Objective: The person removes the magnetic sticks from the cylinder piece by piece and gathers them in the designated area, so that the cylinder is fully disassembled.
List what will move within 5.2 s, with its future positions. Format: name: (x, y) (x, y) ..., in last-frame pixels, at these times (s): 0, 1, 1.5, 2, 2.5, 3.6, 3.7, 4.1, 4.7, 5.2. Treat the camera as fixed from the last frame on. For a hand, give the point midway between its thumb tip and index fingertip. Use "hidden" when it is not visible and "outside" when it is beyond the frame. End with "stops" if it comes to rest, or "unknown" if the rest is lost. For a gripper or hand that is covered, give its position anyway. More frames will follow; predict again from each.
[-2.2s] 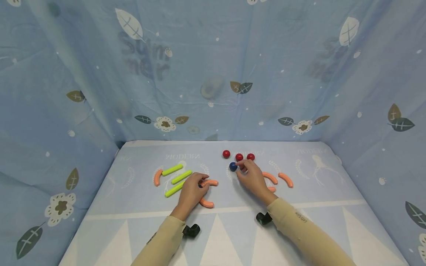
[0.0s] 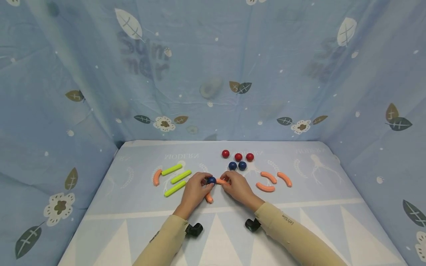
blue magnetic ball: (211, 180) (211, 180) (211, 180) (212, 181) (213, 182) (221, 183) (221, 183) (222, 183) (221, 175) (215, 165)
curved orange magnetic stick: (222, 182) (241, 176) (242, 176) (242, 177) (246, 178) stops
curved orange magnetic stick: (208, 197) (208, 197) (208, 197) (208, 197) (208, 197) (209, 184) stops
right hand: (220, 182) (238, 177) (239, 177) (233, 176) (218, 180) (217, 184) (217, 184) (216, 184) (217, 176) (211, 165)

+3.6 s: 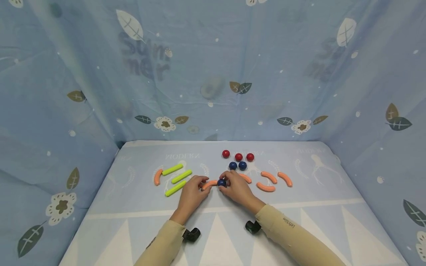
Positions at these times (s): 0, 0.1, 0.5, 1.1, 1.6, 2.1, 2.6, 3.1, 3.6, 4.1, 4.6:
blue magnetic ball: (222, 183) (222, 182) (222, 183) (221, 175) (216, 165) stops
curved orange magnetic stick: (210, 184) (210, 184) (210, 183) (210, 184) (209, 184) (209, 184) (209, 184) (210, 184) (207, 185) (195, 189) (193, 190)
left hand: (208, 184) (208, 183) (208, 185) (208, 185) (207, 185) (207, 185) (207, 185) (207, 185) (204, 187) (192, 190) (190, 190)
right hand: (217, 184) (217, 184) (217, 184) (217, 176) (212, 165) (212, 163) (212, 162) (214, 165) (217, 170) (219, 180) (223, 188)

